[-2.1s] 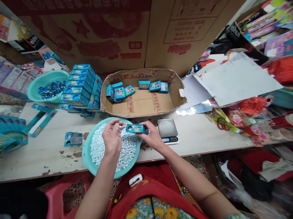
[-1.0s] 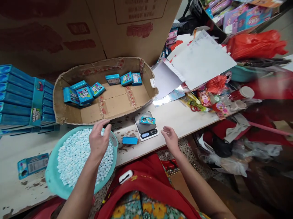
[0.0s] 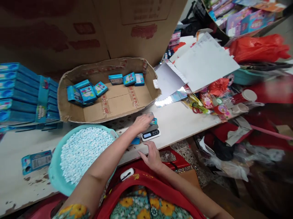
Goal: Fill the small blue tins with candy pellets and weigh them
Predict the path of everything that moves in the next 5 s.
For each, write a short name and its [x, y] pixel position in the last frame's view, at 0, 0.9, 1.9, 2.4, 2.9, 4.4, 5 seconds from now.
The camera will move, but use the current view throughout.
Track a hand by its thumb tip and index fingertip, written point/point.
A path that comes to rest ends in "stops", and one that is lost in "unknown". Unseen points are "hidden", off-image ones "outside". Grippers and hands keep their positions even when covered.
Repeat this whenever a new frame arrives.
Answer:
small blue candy tin: [152, 122] [19, 183] [18, 186] stops
small blue candy tin: [136, 141] [124, 158] [125, 159] [131, 160] [55, 202] [50, 193] [57, 185]
left hand: [150, 125]/[153, 120] [16, 185]/outside [75, 155]/[76, 152] [40, 169]/[52, 163] outside/[21, 186] [19, 178]/[23, 174] [10, 178]/[38, 175]
right hand: [141, 151]/[144, 144] [132, 155]/[130, 144] [127, 153]/[129, 145] [131, 158]/[132, 146] [64, 195]/[73, 174] [60, 188]/[62, 174] [64, 181]/[66, 166]

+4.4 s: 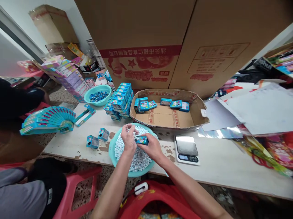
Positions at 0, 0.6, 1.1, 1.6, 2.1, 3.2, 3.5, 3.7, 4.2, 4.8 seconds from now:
small blue candy tin: [141, 140] [142, 139] [153, 139] [151, 139] [141, 140] [141, 141] [140, 140] [142, 140] [156, 142] [192, 144]
left hand: [134, 125]/[132, 126] [136, 123]/[139, 129] [142, 129]/[141, 128] [138, 131]/[136, 133] [128, 123]/[128, 127] [132, 119]/[133, 125] [133, 120]/[134, 127] [134, 120]/[133, 127] [139, 131]/[138, 133] [156, 106]/[148, 101]
right hand: [138, 144]/[140, 137] [141, 141]/[143, 134] [152, 140]/[155, 133] [149, 138]/[151, 133] [136, 141]/[137, 134] [139, 138]/[141, 133] [140, 139]/[141, 133] [140, 140]/[141, 133] [158, 141]/[161, 134] [198, 138]/[205, 135]

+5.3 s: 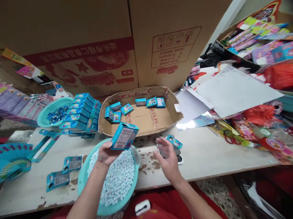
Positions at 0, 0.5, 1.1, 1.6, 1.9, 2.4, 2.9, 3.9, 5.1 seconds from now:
small blue candy tin: [125, 136] [128, 178] [132, 186] [114, 173] [99, 179] [97, 179] [93, 180] [100, 173] [118, 169]
left hand: [114, 141]/[125, 134] [110, 177]/[119, 169] [116, 158]/[111, 156] [94, 162]/[96, 163] [78, 168]/[80, 170] [70, 166]/[79, 169] [65, 167]/[73, 170] [73, 163]/[81, 166] [104, 157]/[106, 160]
right hand: [156, 152]/[161, 140] [127, 185]/[134, 167] [129, 185]/[134, 176] [108, 183]/[114, 171] [95, 187]/[98, 176] [88, 189]/[94, 175] [85, 189]/[93, 174] [96, 181]/[96, 172] [115, 176]/[119, 165]

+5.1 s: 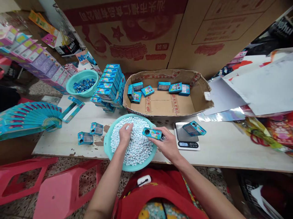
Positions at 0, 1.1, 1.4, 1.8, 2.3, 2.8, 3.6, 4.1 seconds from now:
small blue candy tin: [195, 128] [195, 128] [195, 128] [195, 128] [195, 128] [195, 128] [194, 126] [151, 125]
small blue candy tin: [152, 133] [140, 132] [140, 135] [139, 133] [154, 136] [173, 144] [165, 143] [165, 143]
left hand: [132, 124]/[133, 127] [124, 116]/[124, 118] [131, 117]/[132, 120] [137, 117]/[135, 119] [141, 114]/[139, 117] [147, 125]/[144, 126] [142, 122]/[141, 123] [136, 120]/[140, 120]
right hand: [149, 138]/[152, 131] [133, 138]/[137, 129] [136, 140]/[139, 131] [139, 139]/[142, 130] [160, 142]/[164, 131] [179, 147]/[182, 141] [196, 126]/[202, 124] [151, 127]/[151, 121]

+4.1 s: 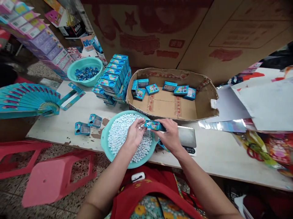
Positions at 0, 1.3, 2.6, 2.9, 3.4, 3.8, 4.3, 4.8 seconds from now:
small blue candy tin: [152, 125] [83, 129] stops
small blue candy tin: [162, 145] [192, 136] [193, 135] [159, 134] [146, 134] [176, 133] [195, 134] [195, 134]
small blue candy tin: [135, 88] [135, 88] [135, 88] [135, 88] [135, 88] [135, 88] [138, 83] [171, 139]
left hand: [138, 119]/[142, 120] [115, 123]/[113, 115] [129, 118]/[129, 121] [135, 112]/[136, 120] [137, 113]/[135, 120] [140, 114]/[137, 111] [148, 88]/[145, 82] [177, 130]/[172, 129]
right hand: [153, 129]/[155, 123] [194, 137]/[199, 133] [195, 135]/[200, 133] [159, 138]/[162, 131] [145, 138]/[148, 129] [181, 136]/[185, 130] [203, 133]/[207, 129] [181, 143]/[185, 132]

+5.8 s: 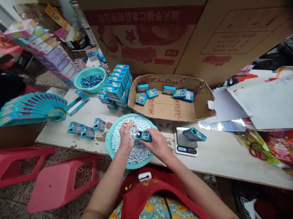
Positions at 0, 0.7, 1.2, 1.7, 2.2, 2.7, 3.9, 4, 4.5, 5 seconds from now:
small blue candy tin: [144, 136] [143, 134] [147, 133] [145, 130] [143, 133] [152, 134] [142, 137] [142, 136] stops
left hand: [133, 121]/[132, 123] [136, 117]/[136, 123] [141, 117]/[139, 119] [138, 114]/[136, 116] [136, 114]/[137, 116] [136, 116]/[135, 116] [131, 120]/[130, 121] [132, 119]/[131, 122] [135, 117]/[134, 121] [135, 116]/[135, 121]
right hand: [141, 141]/[144, 132] [139, 139]/[143, 130] [143, 137]/[146, 129] [142, 134]/[143, 127] [141, 135]/[143, 129] [150, 139]/[154, 130] [136, 141]/[140, 133] [137, 141]/[140, 132] [140, 138]/[143, 131] [140, 138]/[143, 130]

